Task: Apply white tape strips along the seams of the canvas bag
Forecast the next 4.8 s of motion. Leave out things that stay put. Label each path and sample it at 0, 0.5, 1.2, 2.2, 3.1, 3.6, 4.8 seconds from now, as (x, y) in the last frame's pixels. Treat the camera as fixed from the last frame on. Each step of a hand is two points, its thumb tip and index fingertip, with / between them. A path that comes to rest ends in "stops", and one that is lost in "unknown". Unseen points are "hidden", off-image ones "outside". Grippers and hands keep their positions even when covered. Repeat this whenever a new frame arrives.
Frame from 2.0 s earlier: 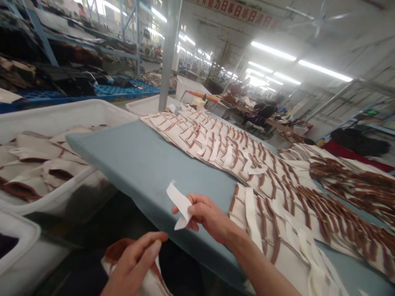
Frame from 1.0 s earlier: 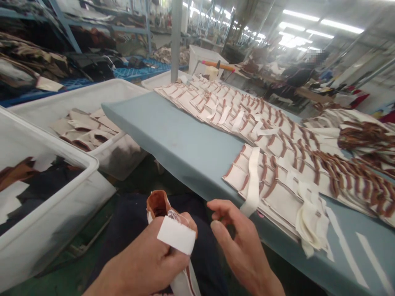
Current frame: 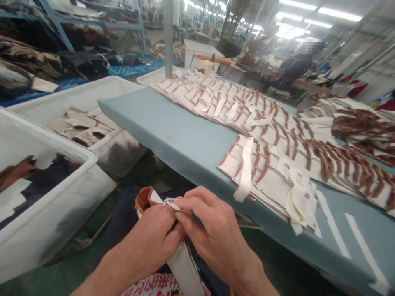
cream canvas bag with brown lining: (173, 251) (165, 252) (158, 233) (154, 233) (163, 241) (160, 245) (148, 241)
white tape strip: (173, 205) (191, 219) (169, 230) (166, 224) (177, 238) (177, 243) (158, 253)
left hand: (182, 219)/(185, 232) (173, 228)/(165, 234) (167, 210)/(164, 235) (164, 207)/(150, 231) (160, 220)/(164, 234) (157, 218)/(160, 232) (143, 226)/(152, 236)
right hand: (178, 209)/(172, 213) (190, 201)/(192, 222) (171, 221)/(172, 227) (164, 211)/(169, 218) (155, 215)/(170, 221) (159, 206)/(175, 221) (141, 236)/(160, 229)

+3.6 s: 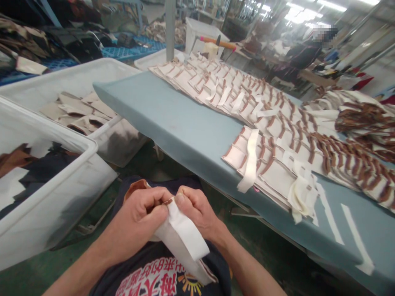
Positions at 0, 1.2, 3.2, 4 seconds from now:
cream canvas bag with brown lining: (172, 234) (160, 230) hidden (173, 232)
white tape strip: (188, 233) (172, 242) hidden hidden
left hand: (168, 208)/(170, 222) (154, 216)/(164, 226) unknown
right hand: (169, 196)/(184, 211) (155, 226)/(172, 219) unknown

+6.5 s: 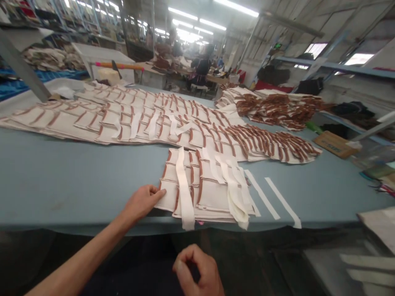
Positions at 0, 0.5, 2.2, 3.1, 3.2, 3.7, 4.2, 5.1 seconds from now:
cream canvas bag with brown lining: (168, 185) (136, 195) outside hidden hidden outside outside hidden
left hand: (166, 190)/(160, 198) (131, 191)/(128, 202) outside unknown

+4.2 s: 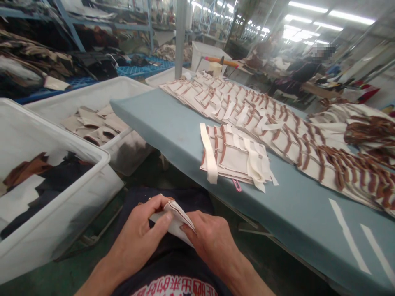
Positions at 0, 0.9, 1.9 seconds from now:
cream canvas bag with brown lining: (174, 220) (176, 233) (165, 230)
left hand: (171, 212)/(176, 218) (181, 228)/(178, 246) (169, 215)/(159, 240)
right hand: (183, 225)/(184, 227) (169, 230)/(185, 233) (162, 235)/(170, 234)

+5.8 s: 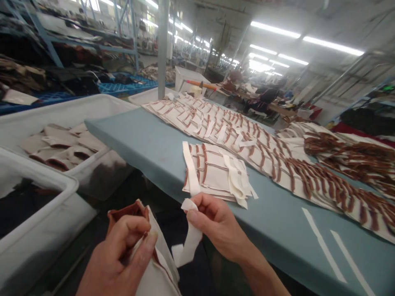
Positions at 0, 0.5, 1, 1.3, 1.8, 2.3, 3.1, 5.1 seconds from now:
cream canvas bag with brown lining: (148, 259) outside outside outside outside outside outside hidden
white tape strip: (191, 234) (175, 268) (181, 261) (185, 267) (185, 271) (199, 283) (195, 288) (152, 276)
left hand: (156, 230)/(150, 238) (163, 252)/(169, 252) (171, 260)/(171, 260) (178, 252)/(177, 251) (175, 247)/(170, 265) (175, 242)/(171, 247) (179, 258)/(179, 257) unknown
right hand: (182, 212)/(188, 217) (186, 262)/(181, 269) (173, 271)/(178, 265) (177, 274)/(186, 255) (176, 281)/(176, 260) (192, 265)/(170, 235) (184, 280)/(156, 249) (158, 267)/(156, 282)

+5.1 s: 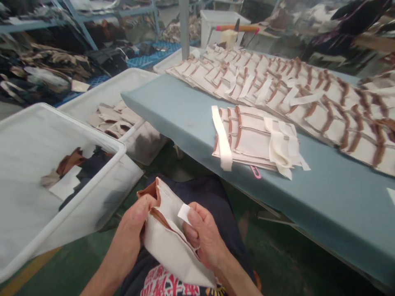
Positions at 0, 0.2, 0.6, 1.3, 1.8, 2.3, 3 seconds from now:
cream canvas bag with brown lining: hidden (169, 238) (172, 206) (166, 208) (166, 201) stops
white tape strip: (185, 215) (183, 214) (189, 219) (185, 199) (184, 196) (185, 199) (188, 202)
right hand: (190, 209)/(189, 220) (185, 208)/(187, 220) (177, 212)/(185, 222) (178, 194)/(185, 204) (178, 192)/(184, 202) (179, 191)/(183, 201) (180, 195)/(186, 204)

